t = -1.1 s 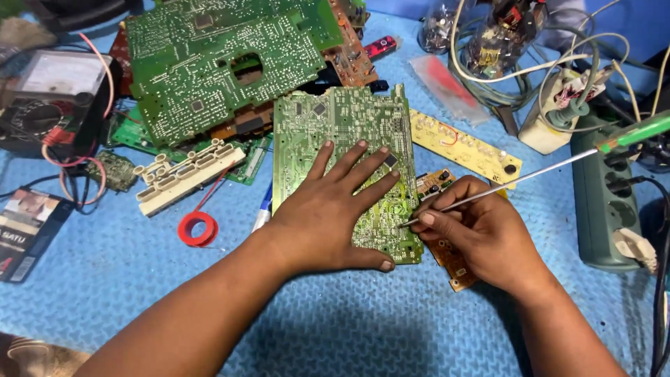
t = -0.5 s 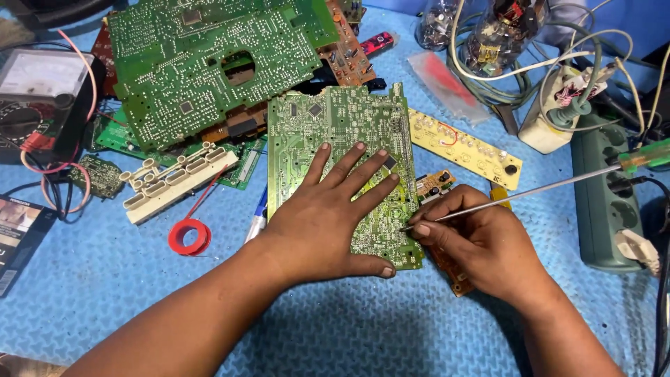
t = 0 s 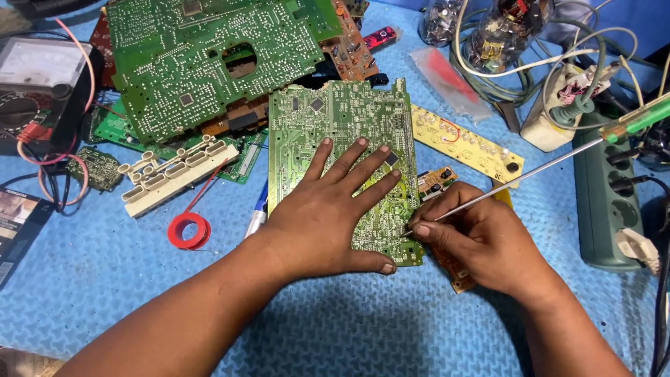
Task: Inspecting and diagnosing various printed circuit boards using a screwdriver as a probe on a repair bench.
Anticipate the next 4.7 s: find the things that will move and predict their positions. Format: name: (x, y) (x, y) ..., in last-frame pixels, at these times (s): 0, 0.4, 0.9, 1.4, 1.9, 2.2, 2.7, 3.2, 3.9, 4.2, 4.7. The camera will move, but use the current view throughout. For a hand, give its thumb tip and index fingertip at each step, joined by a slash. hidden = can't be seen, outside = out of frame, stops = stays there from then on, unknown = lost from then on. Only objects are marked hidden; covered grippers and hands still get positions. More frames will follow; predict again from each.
long screwdriver with green handle: (544, 167) (548, 154) (546, 165) (550, 159) (551, 160) (551, 163) (555, 166) (545, 152) (554, 160) (543, 152) (543, 151)
right hand: (419, 229)/(430, 225) (420, 213)/(431, 210) (418, 217)/(428, 215) (417, 215)/(428, 214) (417, 217)/(428, 213) (417, 219)/(429, 213) (416, 218)/(427, 216) stops

